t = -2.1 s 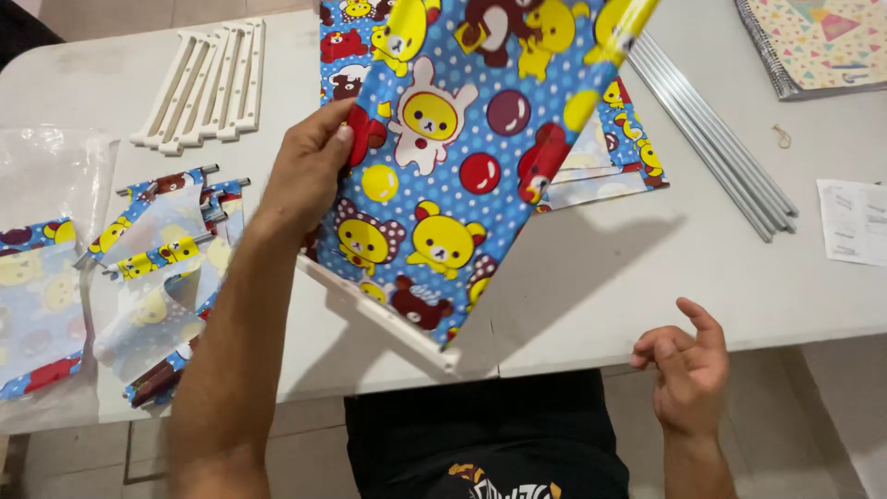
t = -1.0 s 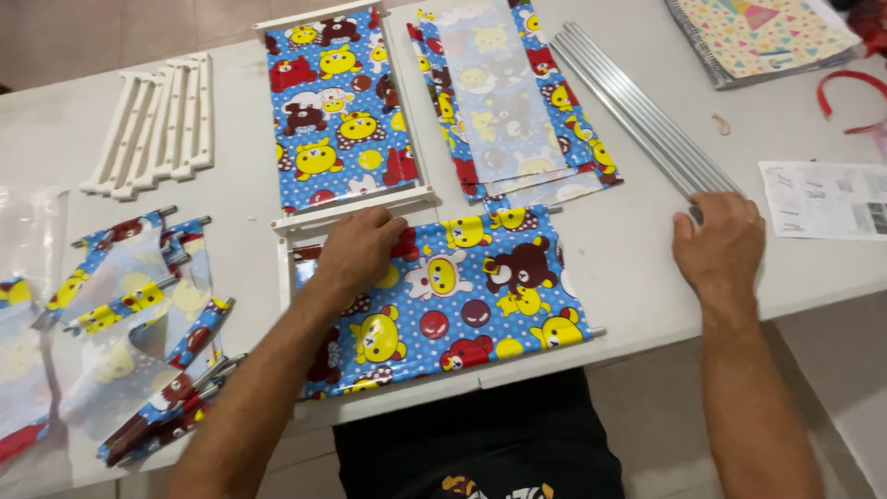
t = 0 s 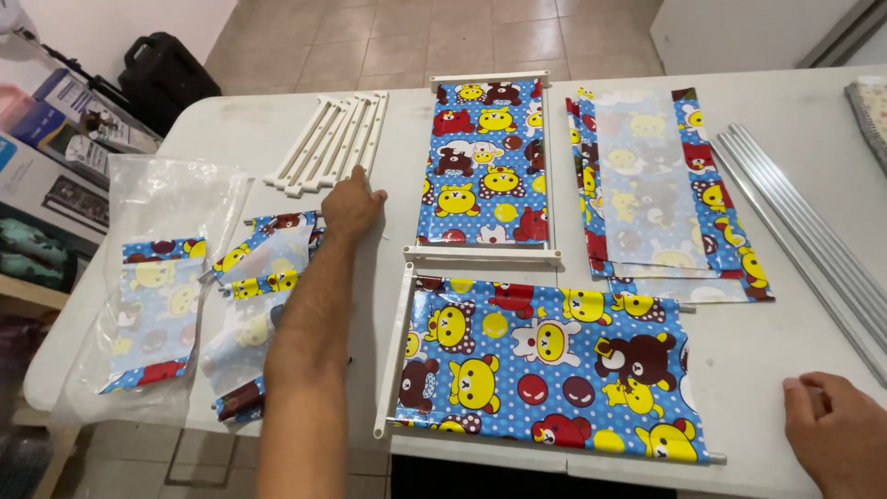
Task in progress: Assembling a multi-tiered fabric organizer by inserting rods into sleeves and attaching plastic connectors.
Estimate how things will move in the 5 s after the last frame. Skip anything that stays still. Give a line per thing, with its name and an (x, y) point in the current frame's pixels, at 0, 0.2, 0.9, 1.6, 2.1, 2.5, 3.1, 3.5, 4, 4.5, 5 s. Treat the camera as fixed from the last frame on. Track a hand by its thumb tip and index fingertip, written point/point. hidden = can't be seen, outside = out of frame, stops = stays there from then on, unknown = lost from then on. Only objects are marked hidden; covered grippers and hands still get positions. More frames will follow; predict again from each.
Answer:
blue cartoon fabric shelf panel with rods: (543, 367) (543, 367) (543, 367) (517, 355) (536, 376) (536, 377) (539, 370) (541, 370) (532, 367) (535, 358) (522, 349)
white plastic connector bar: (369, 136) (369, 137) (566, 194) (803, 456) (776, 421) (745, 403) (746, 394) (752, 393) (732, 391) (730, 384) (700, 362)
left hand: (381, 192)/(360, 183) (383, 188)/(358, 182) (502, 290)/(489, 293) (636, 299)/(627, 288) (658, 308)/(657, 294) (677, 301)/(660, 300) (670, 289)/(666, 292) (664, 288)/(664, 295) (653, 286)/(657, 294) (655, 284)/(660, 288) (651, 283)/(659, 284)
right hand: (797, 382)/(803, 381) (798, 387)/(802, 386) (792, 376)/(818, 350) (831, 373)/(781, 345) (774, 336)/(763, 295) (753, 320)/(744, 276) (746, 305)/(734, 265) (733, 307)/(732, 265) (721, 306)/(722, 264) (715, 301)/(716, 261) (717, 415)/(743, 377)

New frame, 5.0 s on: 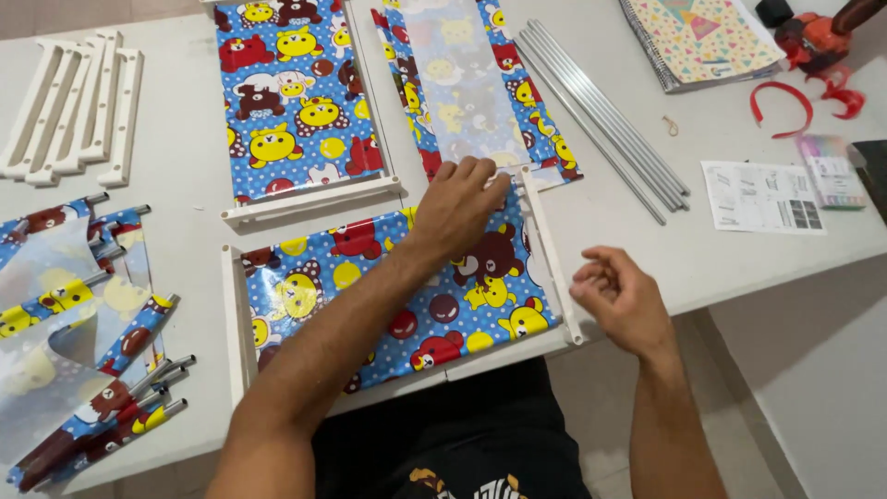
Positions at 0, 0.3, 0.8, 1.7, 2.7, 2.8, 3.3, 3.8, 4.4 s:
blue cartoon fabric shelf panel with rods: (399, 294) (398, 293) (383, 302) (384, 286) (379, 278) (381, 275) (379, 277) (383, 279) (388, 279)
white plastic connector bar: (550, 256) (550, 254) (543, 255) (547, 234) (539, 227) (538, 225) (541, 230) (534, 233) (537, 237)
left hand: (496, 196)/(505, 195) (547, 344)/(550, 313) (542, 338)/(555, 318) (567, 326)/(554, 319) (554, 316)/(551, 312) (555, 315)/(551, 311) (557, 304)/(551, 301) (530, 316)/(536, 305) (465, 361)/(465, 355)
right hand: (570, 297)/(584, 258) (567, 343)/(578, 301) (572, 337)/(579, 304) (578, 334)/(565, 317) (569, 326)/(559, 315) (564, 319)/(555, 309) (574, 316)/(559, 314) (550, 316)/(558, 307) (558, 336)/(560, 266)

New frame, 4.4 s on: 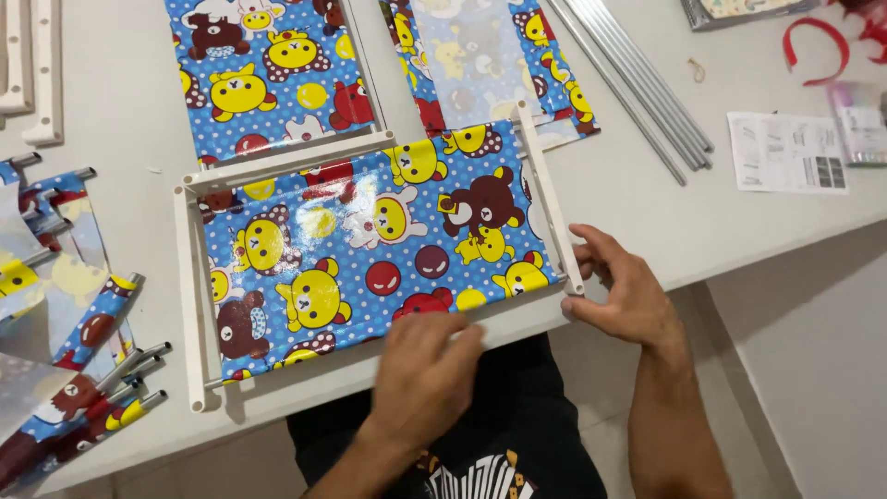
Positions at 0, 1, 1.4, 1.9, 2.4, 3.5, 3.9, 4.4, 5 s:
blue cartoon fabric shelf panel with rods: (381, 247) (373, 260) (371, 267) (373, 266) (374, 268) (394, 262) (411, 255) (400, 250) (406, 228)
white plastic connector bar: (549, 197) (537, 181) (537, 185) (537, 180) (538, 185) (541, 192) (575, 207) (587, 202) (630, 150)
left hand: (475, 341)/(475, 335) (546, 271)/(542, 263) (549, 275)/(543, 266) (553, 275)/(548, 266) (558, 275)/(550, 268) (248, 383)/(207, 363) (204, 351)/(205, 311) (165, 384)/(197, 281) (194, 373)/(161, 283)
right hand: (569, 306)/(572, 229) (568, 275)/(579, 249) (570, 272)/(579, 249) (571, 271)/(580, 247) (573, 273)/(581, 250) (562, 236)/(563, 225) (590, 236)/(596, 210) (657, 238)/(590, 172) (604, 231)/(635, 157)

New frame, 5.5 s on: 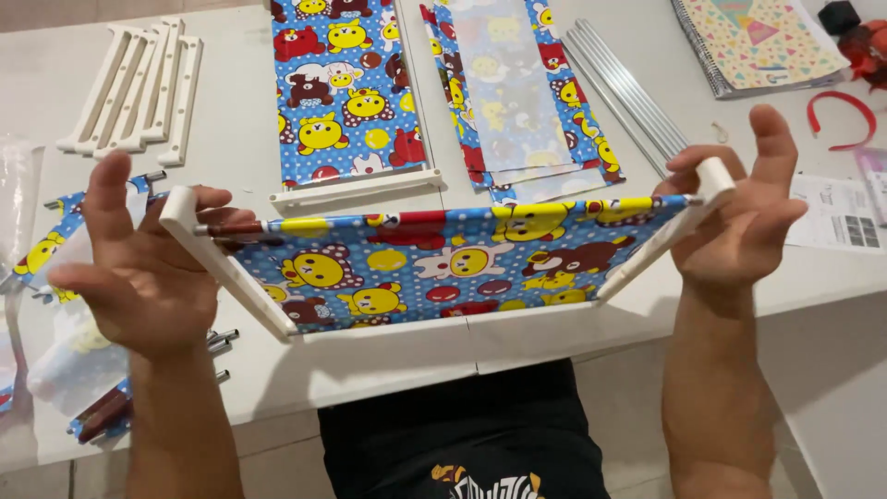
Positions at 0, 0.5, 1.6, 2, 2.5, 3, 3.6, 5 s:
blue cartoon fabric shelf panel with rods: (446, 263) (443, 285) (448, 286) (460, 274) (466, 251) (475, 226) (290, 48) (310, 77)
white plastic connector bar: (663, 233) (660, 246) (672, 256) (679, 239) (679, 212) (659, 165) hidden outside
left hand: (57, 279)/(119, 157) (84, 226)/(205, 198) (157, 213)/(223, 210) (193, 268)/(270, 258) (268, 290)/(271, 285) (322, 306)/(345, 290) (342, 169)/(344, 181) (197, 145)/(165, 150)
right hand: (799, 207)/(761, 115) (815, 170)/(682, 113) (690, 222)/(662, 154) (690, 209)/(592, 204) (627, 208)/(568, 197) (674, 182)/(613, 157) (606, 202)/(596, 197) (580, 214)/(583, 205)

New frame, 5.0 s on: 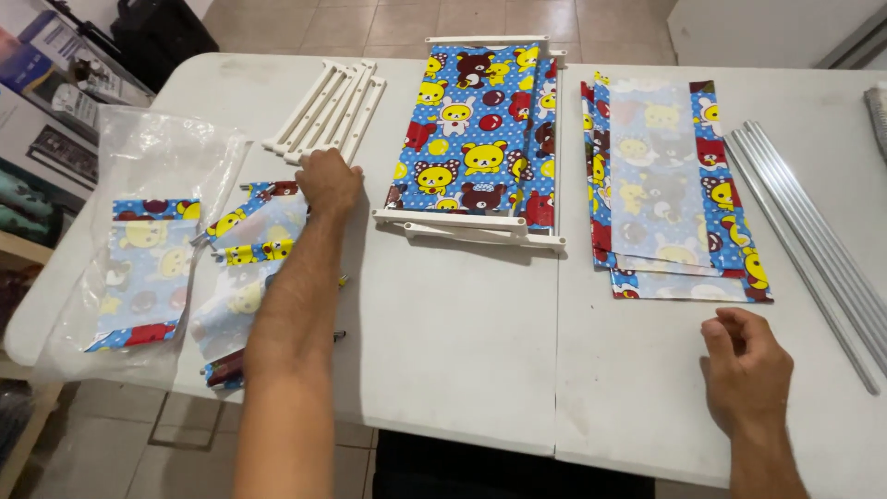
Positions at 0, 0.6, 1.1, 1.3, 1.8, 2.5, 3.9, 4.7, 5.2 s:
white plastic connector bar: (348, 111) (343, 85) (349, 108) stops
cartoon fabric sheet with white backing: (651, 169) (651, 169) (651, 169) (651, 169) (658, 170) (646, 393) (498, 372) (512, 374) (510, 373)
silver metal rod: hidden hidden hidden hidden hidden (852, 241) outside (854, 420) (842, 401)
left hand: (361, 166)/(336, 164) (340, 152)/(333, 156) (373, 151)/(359, 138) (552, 197)/(560, 185) (593, 229)/(608, 229) outside (632, 343)/(616, 318) (630, 357)/(611, 331) (625, 357)/(609, 337)
right hand: (711, 323)/(715, 315) (702, 319)/(716, 313) (700, 325)/(715, 317) (697, 323)/(712, 316) (703, 326)/(717, 320) (798, 387)/(819, 357) outside (873, 423)/(884, 426) (865, 406)/(874, 409)

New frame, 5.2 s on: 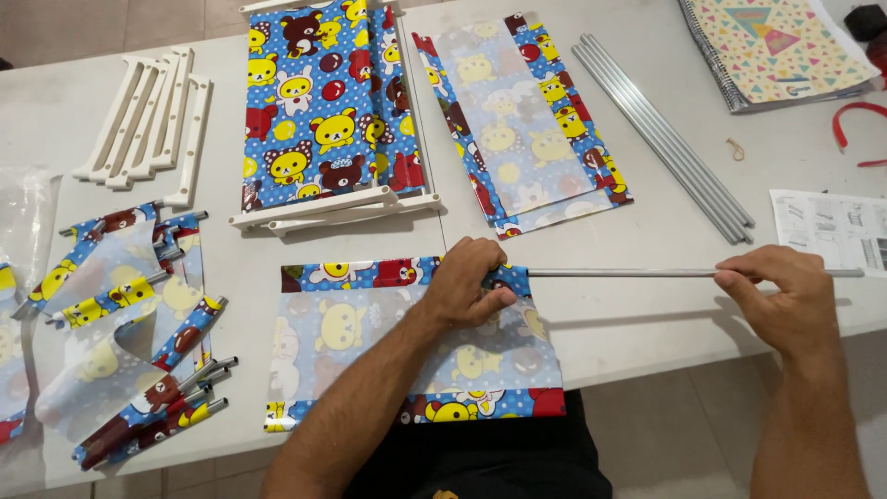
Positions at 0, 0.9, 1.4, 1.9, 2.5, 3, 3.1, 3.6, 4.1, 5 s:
cartoon fabric sheet with white backing: (413, 342) (419, 343) (410, 336) (424, 329) (388, 320) (396, 321) (393, 321) (395, 322) (398, 323) (420, 316)
silver metal rod: (693, 273) (710, 277) (549, 261) (411, 268) (403, 254) stops
silver metal rod: (654, 144) (654, 144) (654, 144) (654, 144) (654, 144) (664, 131) (680, 113) (692, 373) (683, 391) (424, 380)
left hand: (509, 293)/(499, 276) (552, 277)/(539, 273) (534, 257)/(524, 257) (540, 247)/(539, 247) (511, 243)/(511, 232) (520, 412)/(524, 366) (520, 396)/(519, 364) (507, 376)/(508, 364) (511, 379)/(508, 374) (551, 363)/(550, 360)
right hand: (715, 270)/(722, 270) (692, 266)/(698, 264) (686, 213)/(665, 220) (552, 232)/(545, 217) (666, 194)/(684, 170) (699, 203)/(700, 210) (722, 211)/(712, 208) (773, 399)/(772, 389) (766, 402)/(765, 388) (575, 369)/(549, 341)

